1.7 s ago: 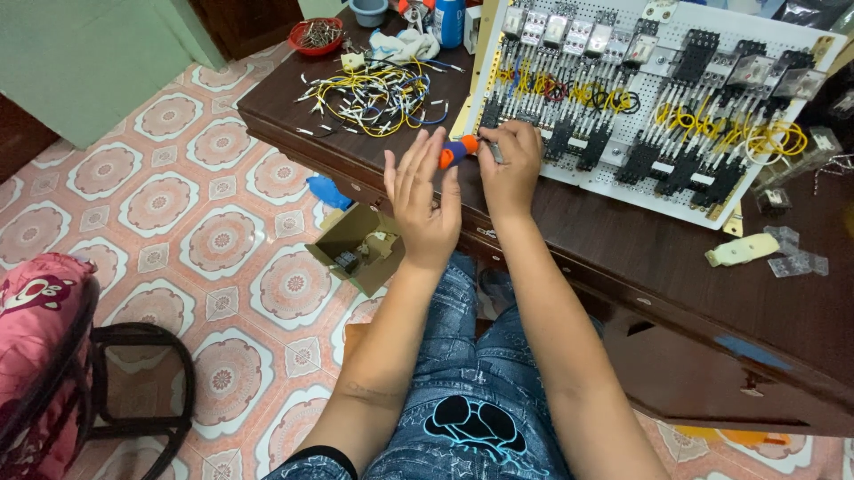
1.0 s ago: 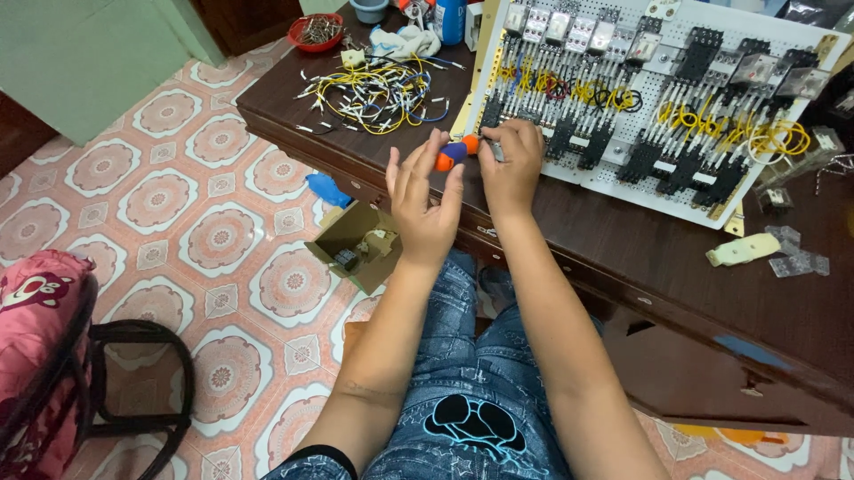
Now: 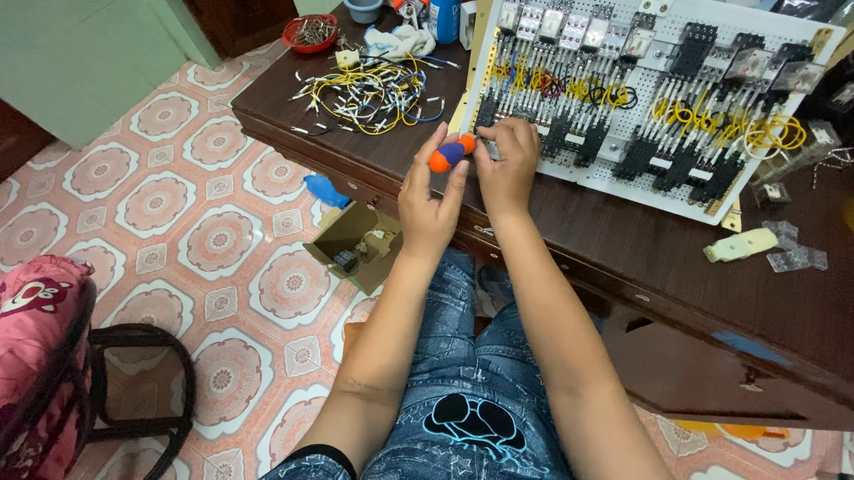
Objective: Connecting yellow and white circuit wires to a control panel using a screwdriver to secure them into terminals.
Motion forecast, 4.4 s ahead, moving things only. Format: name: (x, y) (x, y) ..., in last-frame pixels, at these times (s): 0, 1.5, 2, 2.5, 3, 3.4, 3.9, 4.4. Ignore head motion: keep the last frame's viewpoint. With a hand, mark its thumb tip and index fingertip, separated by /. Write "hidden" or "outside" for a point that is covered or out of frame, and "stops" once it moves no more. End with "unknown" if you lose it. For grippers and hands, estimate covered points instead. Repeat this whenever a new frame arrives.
orange and blue screwdriver: (454, 151) (460, 159) (459, 153) (398, 163) (414, 132) (425, 132) stops
white perforated control panel: (645, 97) (645, 97) (645, 97) (645, 97) (645, 97) (624, 94) (624, 96) (636, 95)
left hand: (466, 164)/(442, 127) (471, 170)/(451, 144) (471, 164)/(450, 137) (379, 167)/(376, 142) (392, 98)/(421, 102) (415, 93)/(440, 105) (423, 96)/(446, 108) (424, 94)/(447, 107)
right hand: (481, 139)/(481, 134) (470, 134)/(478, 137) (473, 137)/(477, 135) (432, 167)/(443, 159) (484, 140)/(477, 147) (703, 150)/(706, 143) (767, 165)/(769, 148) (785, 173)/(778, 156)

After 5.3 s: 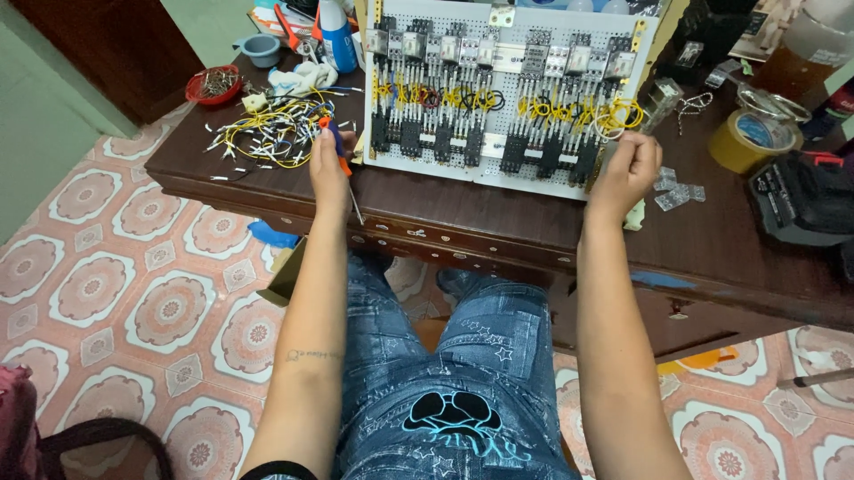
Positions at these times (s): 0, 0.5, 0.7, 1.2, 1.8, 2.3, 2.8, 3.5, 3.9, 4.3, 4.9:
orange and blue screwdriver: (342, 160) (378, 168) (501, 143) (575, 123) hidden hidden hidden hidden (615, 163) (638, 206) (605, 96)
yellow circuit wire: (628, 115) (631, 113) (627, 116) (625, 115) (627, 107) (628, 106) (626, 106) (625, 107) (640, 108) (632, 147) (621, 143)
left hand: (325, 130)/(348, 136) (378, 157)/(357, 141) (508, 148)/(482, 100) (582, 133)/(584, 93) (641, 150)/(646, 144) (640, 161)/(666, 153) (642, 171)/(705, 125) (646, 176)/(691, 133) (646, 194)/(691, 164) (634, 200)/(665, 176) (624, 117)/(631, 76)
right hand: (626, 141)/(614, 144) (608, 132)/(607, 146) (604, 135)/(605, 145) (602, 132)/(604, 130) (610, 136)/(606, 137) (622, 187)/(619, 186) (636, 231)/(634, 230) (619, 127)/(619, 129) (634, 129)/(636, 131) (647, 181)/(648, 192) (611, 164)/(624, 144)

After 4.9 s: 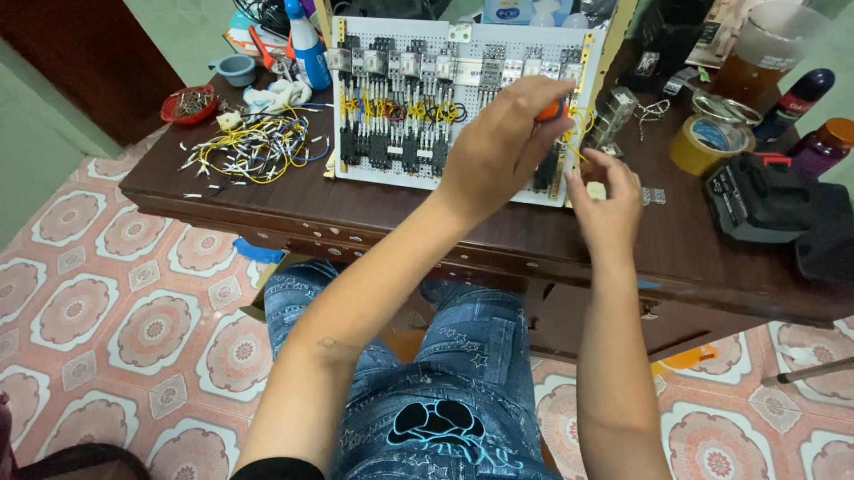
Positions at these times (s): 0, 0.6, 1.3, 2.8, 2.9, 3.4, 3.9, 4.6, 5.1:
orange and blue screwdriver: (550, 109) (569, 93) (579, 89) hidden hidden hidden (426, 269) (351, 334) (342, 332)
yellow circuit wire: (579, 152) (569, 143) (566, 140) (564, 147) (563, 147) (565, 150) (570, 157) (286, 211) (247, 161)
left hand: (570, 129)/(569, 91) (581, 103)/(585, 73) (588, 96)/(599, 63) (607, 64)/(634, 41) (629, 67)/(619, 51) (635, 85)/(601, 67) (393, 222)/(408, 238) (321, 310)/(340, 319) (316, 311)/(334, 319)
right hand: (572, 173)/(583, 154) (568, 157)/(568, 154) (568, 159)/(567, 155) (567, 162)/(564, 156) (567, 162)/(565, 155) (571, 163)/(568, 157) (576, 166)/(576, 160) (322, 218)/(313, 214) (299, 189)/(280, 158)

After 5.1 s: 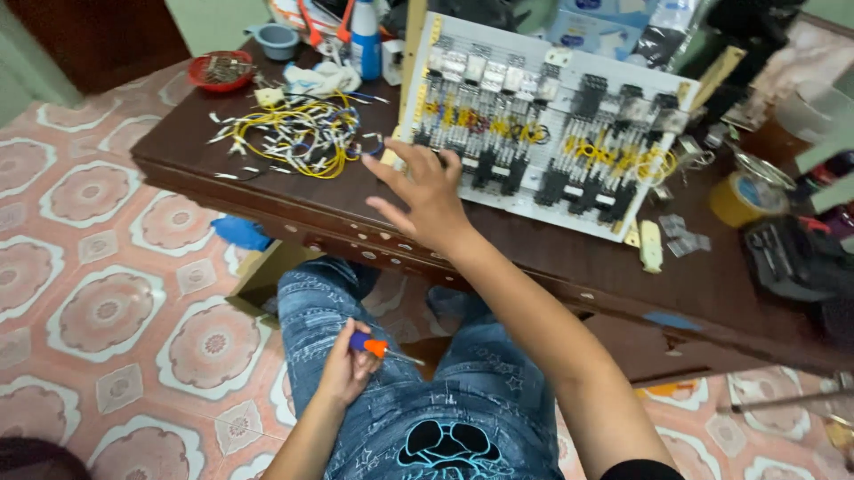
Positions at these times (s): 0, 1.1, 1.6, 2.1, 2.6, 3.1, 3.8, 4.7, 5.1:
orange and blue screwdriver: (378, 348) (675, 154) (685, 140) hidden hidden hidden hidden hidden (654, 166)
left hand: (350, 322)/(370, 333) (675, 175)/(677, 141) (690, 155)/(691, 122) (721, 142)/(724, 122) (683, 132)/(737, 123) (704, 124)/(741, 103) (719, 127)/(768, 91) (715, 142)/(755, 119) (651, 177)/(670, 144)
right hand: (373, 194)/(369, 160) (646, 170)/(658, 175) (648, 174)/(654, 179) (656, 177)/(656, 181) (651, 177)/(656, 181) (651, 177)/(659, 184) (658, 179)/(662, 183) (676, 194)/(673, 200) (701, 171)/(687, 173)

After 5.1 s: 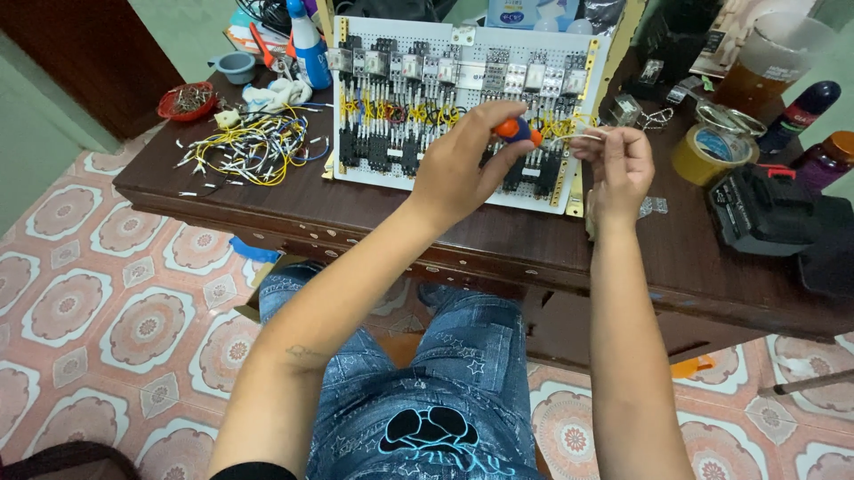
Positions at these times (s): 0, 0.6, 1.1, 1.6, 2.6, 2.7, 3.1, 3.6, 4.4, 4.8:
orange and blue screwdriver: (520, 132) hidden hidden hidden hidden hidden hidden hidden (410, 238) (301, 282)
white circuit wire: (580, 136) (590, 136) (584, 136) (592, 125) (596, 129) (594, 129) (597, 133) (577, 131) (586, 128) (331, 202)
left hand: (526, 144)/(523, 108) (551, 164)/(585, 158) (571, 167)/(590, 164) (584, 158)/(596, 134) (571, 167)/(618, 130) (572, 156)/(614, 127) (598, 180)/(603, 150) (604, 176)/(588, 165) (393, 252)/(380, 233) (270, 294)/(265, 281)
right hand: (616, 132)/(607, 135) (620, 129)/(611, 134) (614, 127)/(604, 135) (612, 128)/(603, 136) (615, 133)/(608, 135) (616, 132)/(606, 135) (603, 132)/(600, 139) (590, 135)/(591, 142) (611, 134)/(610, 141) (345, 208)/(351, 206)

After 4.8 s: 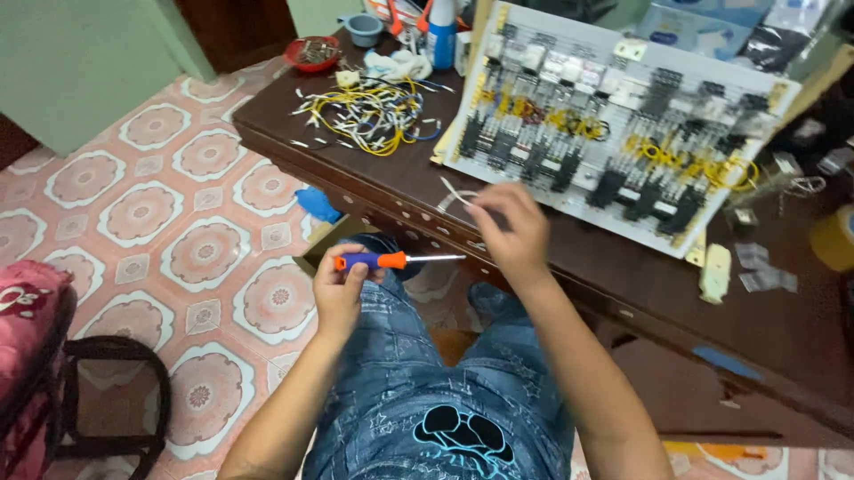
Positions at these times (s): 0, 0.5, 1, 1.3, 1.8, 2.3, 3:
orange and blue screwdriver: (392, 260) (380, 267) (428, 270) (477, 270) (609, 218) (676, 202) (374, 121)
left hand: (363, 264)/(359, 249) (352, 270)/(349, 257) (402, 273)/(391, 254) (466, 274)/(452, 243) (596, 229)/(595, 202) (667, 213)/(683, 187) (365, 143)/(365, 141)
right hand: (468, 202)/(475, 202) (426, 188)/(428, 165) (676, 212)/(710, 205) (671, 210)/(704, 200) (672, 214)/(696, 202) (674, 215)/(698, 205) outside

